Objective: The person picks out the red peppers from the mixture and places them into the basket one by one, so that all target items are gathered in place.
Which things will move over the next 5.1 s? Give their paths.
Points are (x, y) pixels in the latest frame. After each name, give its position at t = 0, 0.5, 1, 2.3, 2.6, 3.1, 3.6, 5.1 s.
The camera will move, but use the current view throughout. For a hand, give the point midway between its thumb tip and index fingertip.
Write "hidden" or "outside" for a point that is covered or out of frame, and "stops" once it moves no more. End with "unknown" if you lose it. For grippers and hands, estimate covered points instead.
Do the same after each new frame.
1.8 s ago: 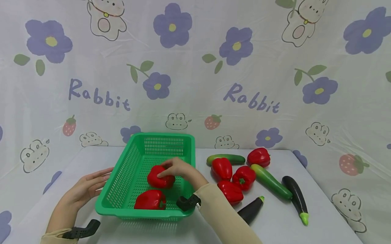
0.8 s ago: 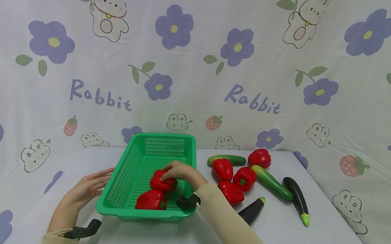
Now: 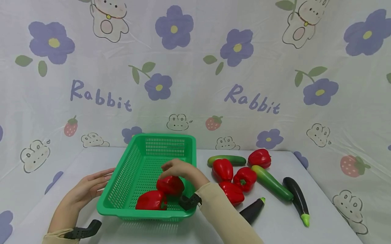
right hand: (167, 168) (169, 164) (172, 160) (194, 152) (204, 154) (218, 156) (229, 157) (247, 165)

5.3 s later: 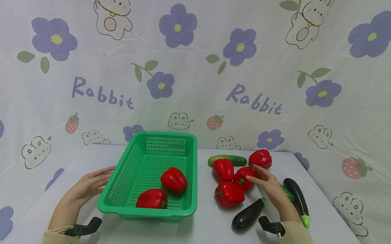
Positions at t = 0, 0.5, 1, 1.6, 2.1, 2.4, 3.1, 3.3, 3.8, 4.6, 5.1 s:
red bell pepper: (246, 178) (246, 178) (246, 177) (245, 177) (246, 174) (246, 171) (240, 162) (236, 159) (224, 150) (208, 145) (200, 141)
right hand: (248, 165) (248, 168) (249, 169) (249, 168) (250, 165) (251, 162) (246, 154) (242, 151) (231, 144) (216, 139) (207, 136)

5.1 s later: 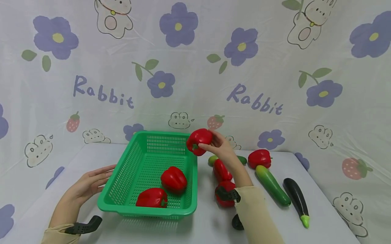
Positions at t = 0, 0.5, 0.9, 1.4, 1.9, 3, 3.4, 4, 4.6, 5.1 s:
red bell pepper: (200, 142) (186, 143) (177, 147) (166, 153) (157, 157) (147, 169) (145, 173) (147, 175) (146, 176) (141, 182)
right hand: (207, 136) (196, 137) (187, 140) (176, 144) (167, 148) (157, 158) (155, 162) (155, 164) (154, 166) (152, 168)

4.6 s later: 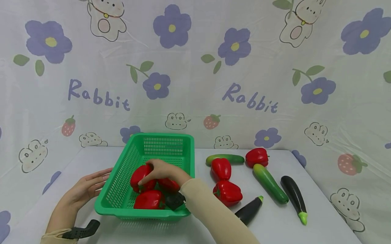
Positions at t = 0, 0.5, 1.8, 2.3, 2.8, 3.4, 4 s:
red bell pepper: (143, 178) (139, 184) stops
right hand: (151, 168) (149, 170) (147, 167) (152, 159) (166, 152) (185, 148) (205, 148)

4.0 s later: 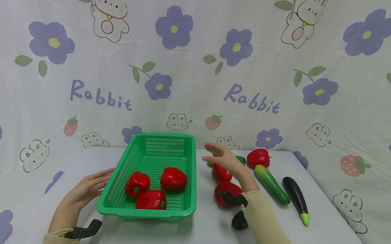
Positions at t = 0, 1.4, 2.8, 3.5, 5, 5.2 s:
red bell pepper: (222, 171) (222, 171) (223, 169) (221, 162) (195, 147) (189, 147)
right hand: (207, 148) (226, 159) (226, 162) (225, 155) (200, 141) (194, 141)

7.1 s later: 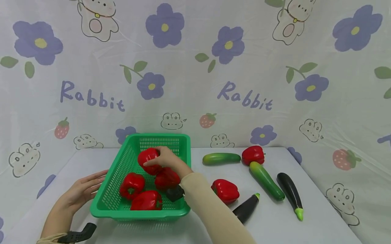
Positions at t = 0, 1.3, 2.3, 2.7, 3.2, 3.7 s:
red bell pepper: (150, 161) (145, 166) (144, 169) (145, 168) (148, 166) (149, 167)
right hand: (156, 153) (153, 159) (151, 163) (153, 160) (156, 157) (157, 153)

